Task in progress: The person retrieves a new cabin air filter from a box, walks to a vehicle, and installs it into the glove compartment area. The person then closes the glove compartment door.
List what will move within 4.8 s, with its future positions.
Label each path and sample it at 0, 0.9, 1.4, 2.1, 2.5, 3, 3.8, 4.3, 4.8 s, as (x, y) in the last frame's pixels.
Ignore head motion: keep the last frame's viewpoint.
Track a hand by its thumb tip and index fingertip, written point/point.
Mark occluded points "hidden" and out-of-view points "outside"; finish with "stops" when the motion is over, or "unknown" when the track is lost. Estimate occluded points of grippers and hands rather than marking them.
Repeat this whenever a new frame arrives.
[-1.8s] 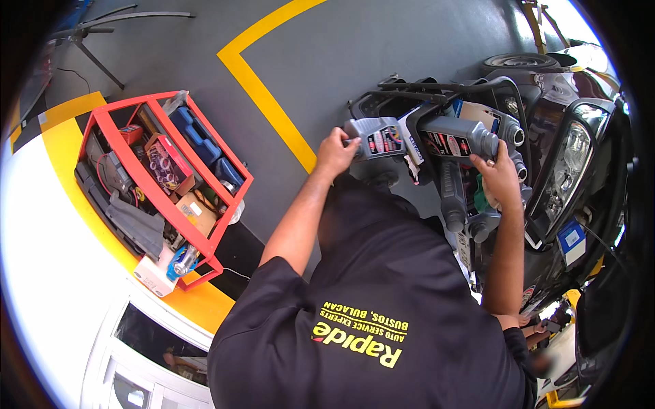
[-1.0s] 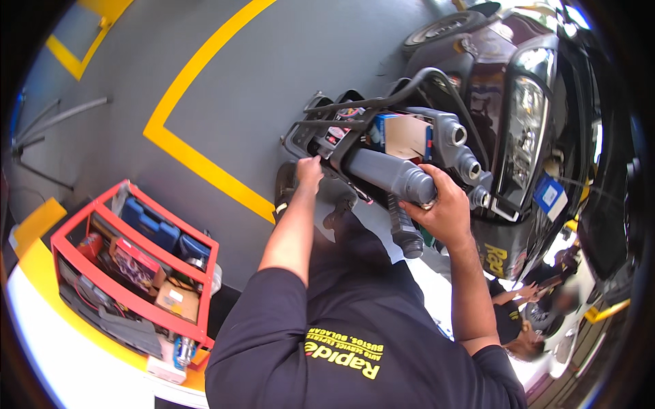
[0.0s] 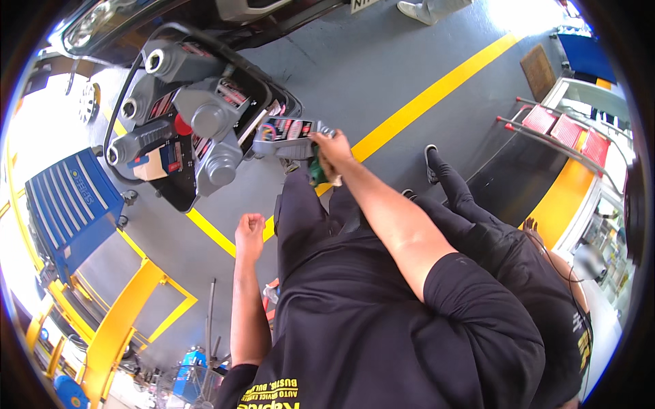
gray oil bottle: (140, 142) (137, 146) (85, 171) (382, 80) (365, 78) (241, 97) (159, 190) (206, 183) (220, 158)
gray bottle cap: hidden (162, 110) hidden hidden hidden (98, 167) (56, 199) (103, 174) (129, 156)
green and beige rag: (323, 170) (352, 132) (104, 169) (363, 181) (379, 154) (330, 168) (201, 213) (269, 200) (301, 260)
left hand: (260, 216)/(259, 216) (126, 163)/(106, 155) (70, 188)/(55, 175) (213, 102)/(215, 103) (207, 107)/(207, 105) (134, 171)/(110, 126) (60, 193)/(77, 156) (101, 160)/(125, 149) (114, 139)/(134, 137)
right hand: (311, 134)/(330, 132) (348, 96)/(350, 91) (106, 179)/(78, 140) (338, 125)/(365, 94) (339, 121)/(358, 90) (261, 122)/(221, 50) (162, 252)/(190, 165) (198, 212)/(233, 145) (269, 215)/(273, 140)

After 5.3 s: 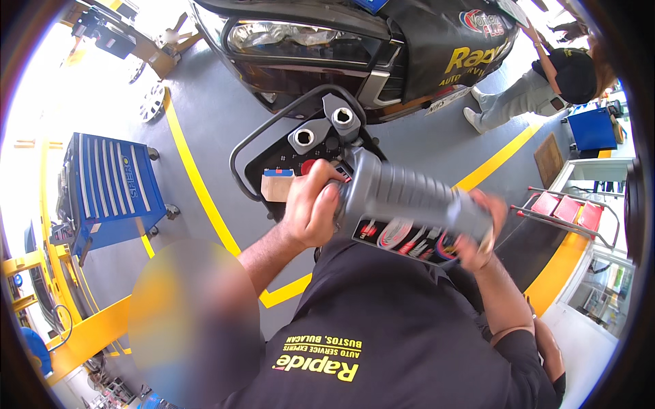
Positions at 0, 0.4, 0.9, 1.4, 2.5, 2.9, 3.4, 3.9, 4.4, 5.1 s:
gray oil bottle: (411, 210) (402, 212) (335, 185) (283, 217) hidden hidden (291, 208) stops
gray oil bottle: (308, 135) (308, 135) (308, 135) (308, 135) (308, 135) (308, 135) (308, 135) (307, 129) (328, 178) (385, 186)
gray bottle cap: (338, 194) (325, 196) (261, 173) hidden hidden hidden (285, 209) stops
gray bottle cap: hidden hidden hidden hidden hidden hidden hidden hidden (257, 160) (285, 177)
green and beige rag: (485, 243) (485, 256) (402, 247) (427, 210) (439, 212) (424, 203) (419, 229) (424, 244) (419, 177) (424, 251)
left hand: (335, 191)/(341, 178) (323, 184)/(330, 178) (254, 158)/(259, 158) (279, 236)/(272, 221) (326, 174)/(322, 167) (325, 187)/(315, 175) (303, 153)/(294, 131) (311, 144)/(303, 125) (266, 154)/(263, 150) (312, 182)/(297, 149)
right hand: (464, 228)/(475, 188) (460, 246)/(474, 195) (400, 165)/(389, 165) (419, 170)/(419, 170) (426, 186)/(430, 182) (410, 179)/(416, 173) (410, 204)/(417, 197) (422, 222)/(427, 216) (370, 203)/(379, 169) (439, 221)/(427, 199)

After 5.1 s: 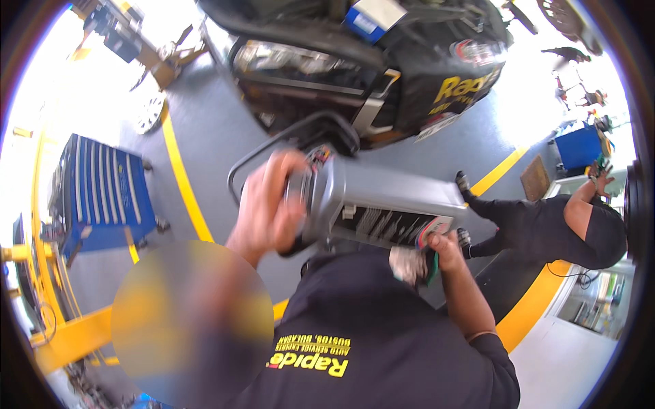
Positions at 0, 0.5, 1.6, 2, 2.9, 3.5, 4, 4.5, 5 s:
gray oil bottle: (379, 204) (360, 157) (223, 208) (251, 162) (322, 157) stops
gray oil bottle: hidden hidden (317, 164) (318, 137) (457, 212) (452, 232) (451, 233) (447, 222) (442, 213)
gray bottle cap: (297, 191) (246, 162) (184, 237) (210, 170) (313, 154) stops
green and beige rag: (412, 265) (404, 222) (325, 158) (335, 146) (467, 237) (464, 253) (462, 251) (460, 240) (453, 234)
left hand: (317, 198)/(303, 168) (268, 155)/(249, 127) (184, 232)/(181, 237) (217, 162)/(208, 168) (306, 178)/(305, 187) (303, 172)/(299, 171) (303, 176)/(301, 176) (304, 180)/(304, 180) (300, 174)/(300, 173)
right hand: (427, 237)/(415, 217) (429, 191)/(411, 163) (297, 184)/(285, 172) (317, 143)/(316, 116) (466, 220)/(486, 200) (460, 241)/(479, 224) (458, 240)/(474, 224) (454, 229)/(469, 211) (448, 220)/(465, 200)

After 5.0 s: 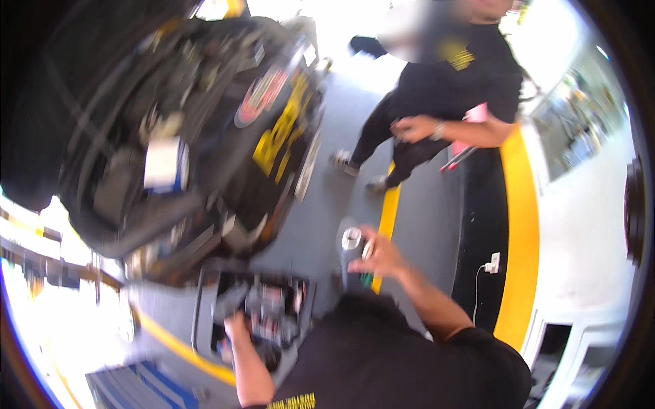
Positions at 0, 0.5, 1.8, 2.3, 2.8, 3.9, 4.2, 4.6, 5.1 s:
gray oil bottle: (352, 254) (293, 311) (274, 331) (257, 327) (273, 332) (204, 339) (214, 337) outside outside
gray bottle cap: hidden (306, 274) (251, 297) (228, 319) (222, 325) (209, 323) (219, 322) (204, 392) outside
green and beige rag: (366, 271) (325, 306) (335, 325) (337, 342) (340, 345) (413, 291) (388, 288) (332, 282) (316, 293)
left hand: (239, 307)/(239, 305) (276, 314)/(266, 295) (222, 327)/(221, 322) (200, 355)/(199, 339) (198, 351)/(205, 336) (197, 342)/(188, 344) (207, 340)/(196, 340) (214, 343)/(201, 346) (203, 352)/(203, 358)
right hand: (351, 267)/(355, 232) (317, 323)/(278, 280) (312, 323)/(291, 287) (305, 319)/(295, 290) (320, 338)/(310, 307) (391, 276)/(399, 275) (367, 271)/(374, 269) (309, 268)/(312, 263) (294, 278)/(294, 270)

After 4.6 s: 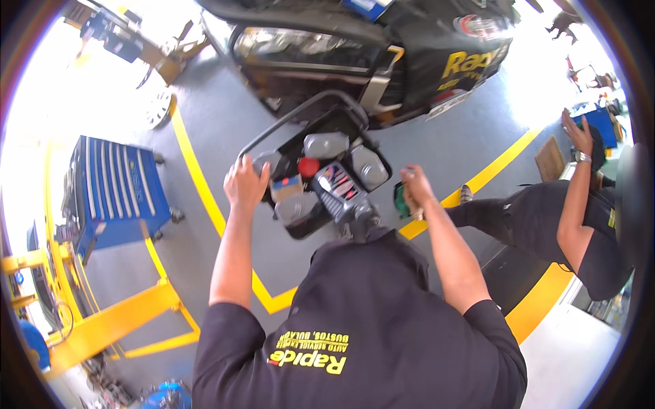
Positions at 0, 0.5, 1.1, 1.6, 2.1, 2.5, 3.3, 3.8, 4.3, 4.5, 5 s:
black utility cart: (319, 172) (314, 171) (313, 170) (250, 190) (184, 217) (163, 244) (169, 255) (153, 247) stops
gray bottle cap: (192, 215) (126, 279) stops
green and beige rag: (407, 201) (390, 199) (386, 198) (339, 207) (231, 204) (379, 225) (294, 167) (297, 183) (308, 181) (273, 181) (181, 204)
white and blue cabin filter box: hidden hidden hidden hidden hidden (189, 235) (189, 235) (185, 231) (187, 234) (185, 240) (202, 254)
left hand: (265, 166)/(246, 161) (235, 172)/(225, 179) (240, 181)/(225, 177) (208, 198)/(196, 202) (143, 242)/(146, 245) (128, 284)/(136, 278) (133, 308)/(142, 309) (196, 241)/(191, 243) (193, 242)/(182, 242) (192, 252)/(186, 251) (214, 270)/(206, 265)
right hand: (402, 173)/(404, 173) (380, 171)/(381, 166) (368, 169)/(369, 164) (329, 168)/(329, 165) (226, 183)/(234, 175) (368, 202)/(374, 205) (284, 161)/(289, 158) (285, 175)/(295, 175) (294, 177)/(302, 175) (264, 182)/(270, 177) (189, 221)/(190, 222)

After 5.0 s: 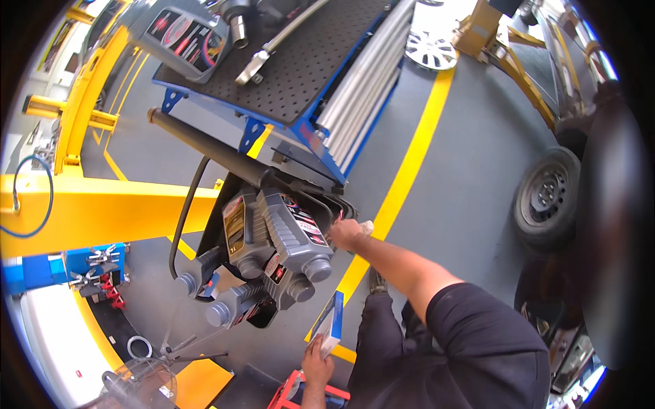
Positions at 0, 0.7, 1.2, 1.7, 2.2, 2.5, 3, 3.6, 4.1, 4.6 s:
green and beige rag: (362, 229) (391, 96) (422, 75) (462, 74) (488, 110) (443, 39) outside stops
white and blue cabin filter box: (329, 323) (364, 294) (423, 281) (480, 282) (480, 282) (461, 277) (460, 231) (494, 220) (500, 227) (484, 101)
pink cloth: (339, 218) (387, 62) (431, 15) (512, 29) outside outside hidden hidden hidden hidden
blue tool cabinet drawer: (366, 63) (359, 74) (388, 54) (426, 49) (432, 64) (443, 28) (422, 21) stops
left hand: (326, 353)/(320, 335) (363, 307)/(349, 298) (420, 295)/(404, 293) (487, 291)/(479, 291) (479, 287)/(471, 287) (465, 286)/(451, 287) (481, 273)/(451, 291) (545, 288)/(522, 321) (526, 317)/(507, 332) (515, 179)/(515, 181)
right hand: (336, 236)/(334, 234) (390, 65)/(378, 64) (402, 41)/(398, 41) (446, 44)/(448, 50) (478, 101)/(478, 99) (445, 0)/(430, 4) outside (424, 150)/(398, 162) (458, 138)/(432, 140) (457, 51)/(443, 53)

